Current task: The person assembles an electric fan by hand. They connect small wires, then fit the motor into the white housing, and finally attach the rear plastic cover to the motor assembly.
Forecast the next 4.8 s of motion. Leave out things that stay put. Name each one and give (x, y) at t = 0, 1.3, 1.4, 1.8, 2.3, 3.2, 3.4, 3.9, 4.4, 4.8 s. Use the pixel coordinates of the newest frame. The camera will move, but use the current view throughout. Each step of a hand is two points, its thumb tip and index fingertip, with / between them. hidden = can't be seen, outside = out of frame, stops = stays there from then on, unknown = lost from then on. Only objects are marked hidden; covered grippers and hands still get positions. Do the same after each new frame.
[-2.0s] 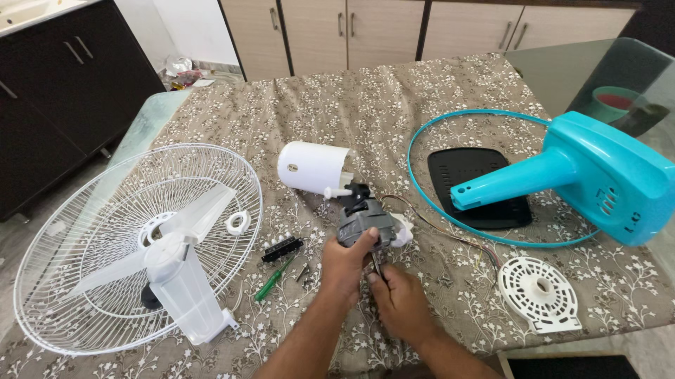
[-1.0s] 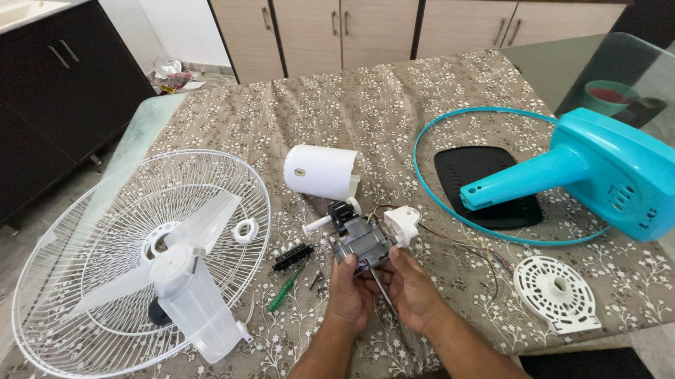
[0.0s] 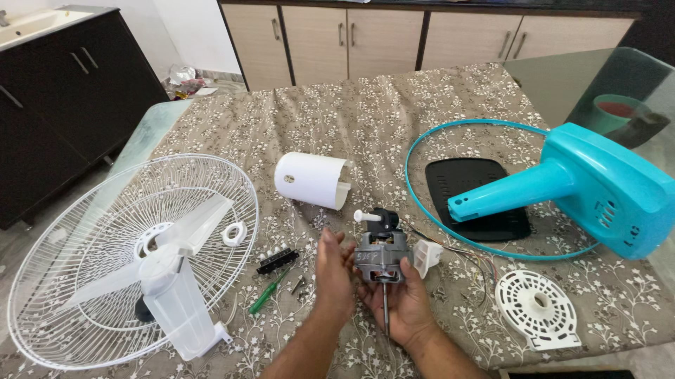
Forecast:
grey fan motor with shaft, white bracket and wires: (382, 254) (375, 249) (375, 250) (376, 252) (378, 251) (382, 255) (381, 257) (376, 259) (374, 271) (376, 271)
white plastic motor housing: (311, 180) (305, 203) (307, 220) (313, 233) (315, 225) (325, 235) (324, 238) (320, 239) stops
left hand: (327, 232)/(342, 231) (321, 244)/(280, 225) (326, 252)/(285, 234) (336, 281)/(327, 259) (297, 236)/(324, 245) (345, 265)/(286, 242) (340, 265)/(285, 245) (319, 261)/(317, 246) (302, 261)/(320, 246) (304, 263)/(319, 246)
right hand: (405, 258)/(375, 252) (398, 255)/(373, 247) (399, 253)/(372, 249) (400, 256)/(370, 250) (401, 254)/(370, 247) (393, 262)/(373, 257) (388, 265)/(373, 259) (377, 281)/(368, 264) (375, 297)/(384, 256) (378, 297)/(392, 249)

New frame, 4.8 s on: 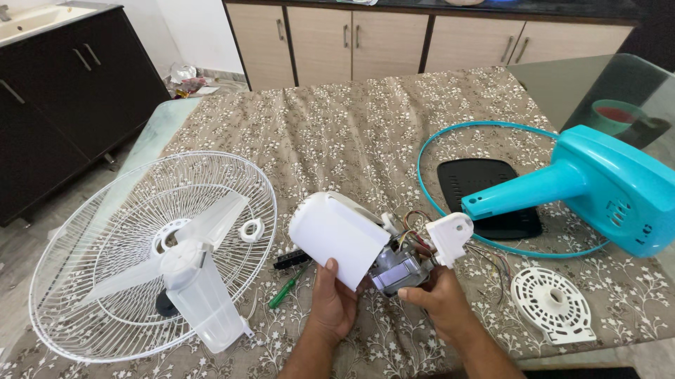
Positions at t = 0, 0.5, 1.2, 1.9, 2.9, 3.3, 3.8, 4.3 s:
grey fan motor with shaft, white bracket and wires: (399, 267) (401, 265) (413, 262) (412, 265) (410, 276) (405, 280) (407, 287) (412, 289)
white plastic motor housing: (339, 238) (338, 238) (327, 238) (329, 239) (346, 226) (345, 222) (367, 244) (376, 252)
left hand: (329, 259)/(340, 243) (328, 257)/(345, 242) (305, 253)/(337, 240) (298, 257)/(337, 240) (353, 241)/(312, 229) (350, 240)/(307, 226) (363, 261)/(343, 238) (377, 272)/(351, 246)
right hand: (402, 292)/(413, 247) (406, 290)/(412, 246) (435, 284)/(422, 256) (437, 287)/(416, 268) (424, 297)/(413, 266) (415, 305)/(408, 270) (408, 306)/(404, 269) (398, 301)/(397, 272)

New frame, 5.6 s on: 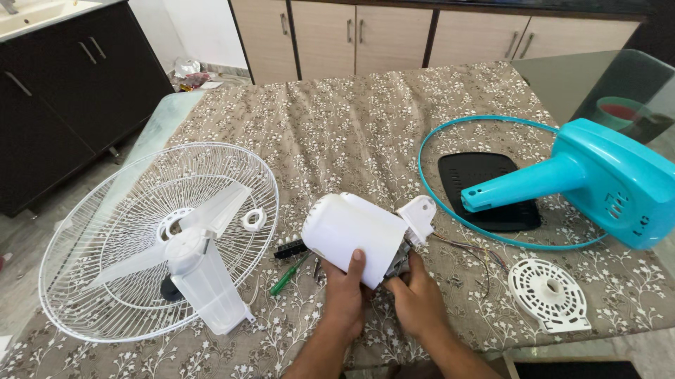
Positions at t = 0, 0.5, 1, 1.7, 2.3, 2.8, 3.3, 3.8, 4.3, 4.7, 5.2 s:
grey fan motor with shaft, white bracket and wires: (398, 263) (400, 260) (398, 258) (403, 255) (402, 253) (398, 256) (402, 256) (405, 259) (411, 259) stops
left hand: (359, 251)/(339, 243) (364, 249)/(347, 241) (359, 248)/(354, 241) (354, 233)/(302, 221) (349, 240)/(309, 228) (343, 241)/(303, 224) (347, 242)/(306, 226) (361, 236)/(306, 221) (364, 239)/(315, 219) (364, 241)/(309, 215) (359, 249)/(331, 228)

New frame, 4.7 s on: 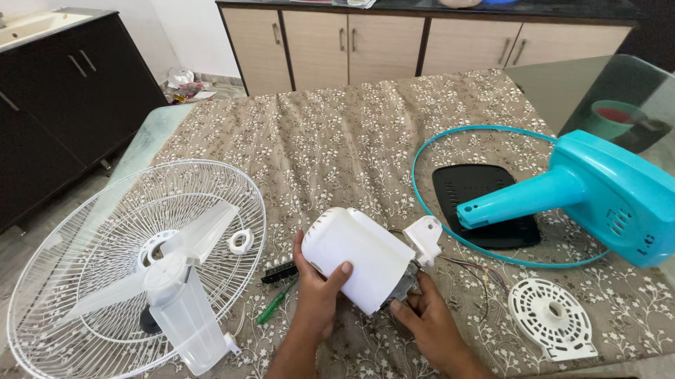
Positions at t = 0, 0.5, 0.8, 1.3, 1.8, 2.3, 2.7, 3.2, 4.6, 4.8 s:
grey fan motor with shaft, white bracket and wires: (404, 283) (403, 283) (398, 300) (392, 301) (392, 300) (391, 299) (389, 299) (380, 296) (400, 287) (397, 284)
white plastic motor housing: (358, 258) (358, 259) (354, 266) (341, 263) (340, 262) (339, 261) (334, 257) (320, 250) (355, 262) (351, 258)
left hand: (352, 264)/(296, 235) (348, 272)/(320, 247) (319, 271)/(348, 256) (310, 269)/(336, 252) (310, 268)/(331, 251) (316, 261)/(322, 243) (309, 258)/(317, 239) (288, 252)/(309, 236) (334, 274)/(350, 254) (334, 269)/(350, 251)
right hand: (394, 302)/(404, 270) (389, 308)/(405, 273) (382, 323)/(410, 270) (382, 323)/(411, 271) (382, 323)/(412, 269) (382, 323)/(410, 272) (384, 323)/(414, 271) (381, 326)/(408, 275) (389, 295)/(408, 269) (384, 292)/(407, 256)

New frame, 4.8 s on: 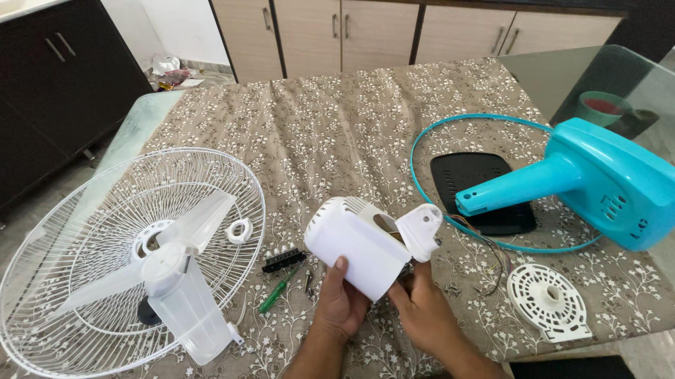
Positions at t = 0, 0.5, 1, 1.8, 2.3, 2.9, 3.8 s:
grey fan motor with shaft, white bracket and wires: (403, 272) (411, 265) (412, 262) (388, 264) (370, 262) stops
white plastic motor housing: (356, 247) (362, 244) (378, 255) (365, 229) stops
left hand: (342, 258)/(355, 241) (368, 254)/(319, 242) (380, 263)/(345, 244) (352, 254)/(331, 236) (348, 275)/(327, 238) (349, 279)/(328, 239) (354, 279)/(325, 242)
right hand: (391, 280)/(412, 245) (408, 263)/(409, 245) (414, 260)/(397, 266) (388, 253)/(384, 257) (385, 252)/(377, 252) (368, 299)/(377, 280) (376, 300)/(390, 278)

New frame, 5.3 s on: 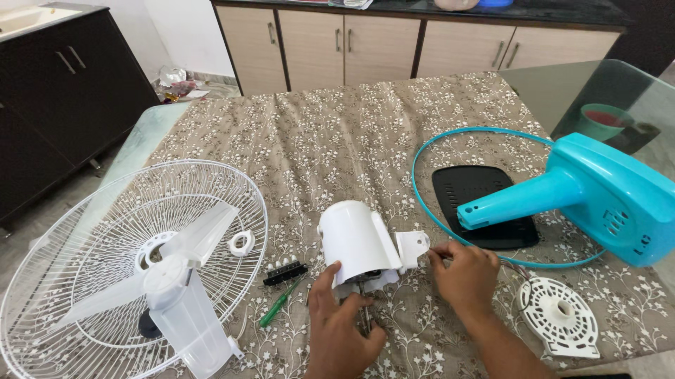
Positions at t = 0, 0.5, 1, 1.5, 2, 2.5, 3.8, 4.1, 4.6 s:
left hand: (368, 327)/(364, 310) (375, 322)/(368, 304) (380, 323)/(366, 296) (392, 331)/(360, 282) (363, 312)/(340, 287) (360, 316)/(348, 304) outside/(259, 372) (298, 372)/(292, 363) (363, 327)/(361, 326)
right hand: (429, 253)/(436, 252) (421, 231)/(424, 226) (408, 237)/(406, 242) (409, 237)/(409, 243) (418, 245)/(427, 243) (421, 258)/(429, 252) (282, 347)/(287, 324) (304, 353)/(303, 333) (438, 292)/(441, 286)

